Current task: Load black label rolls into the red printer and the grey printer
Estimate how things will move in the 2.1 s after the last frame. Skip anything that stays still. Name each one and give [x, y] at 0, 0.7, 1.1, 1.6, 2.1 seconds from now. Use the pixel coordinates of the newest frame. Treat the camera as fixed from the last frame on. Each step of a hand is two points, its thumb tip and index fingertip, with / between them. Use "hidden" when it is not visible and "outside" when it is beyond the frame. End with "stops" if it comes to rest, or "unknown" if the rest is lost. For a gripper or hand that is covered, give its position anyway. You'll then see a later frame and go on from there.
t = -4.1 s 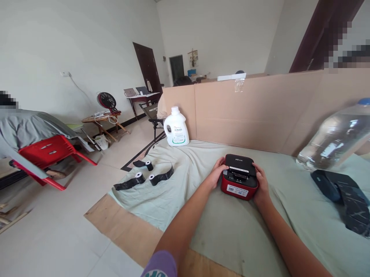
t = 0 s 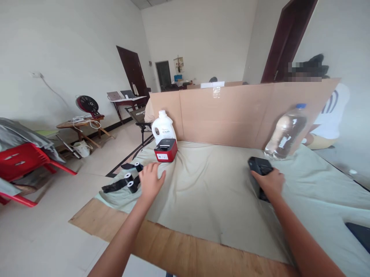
dark grey label printer: [261, 168] [216, 174] [216, 179] stops
left hand: [164, 171]/[162, 164] [204, 180]/[208, 172] stops
right hand: [252, 171]/[272, 170] [209, 179]/[224, 171] [219, 174]/[224, 174] [224, 175]/[223, 177] [225, 175]/[223, 179]

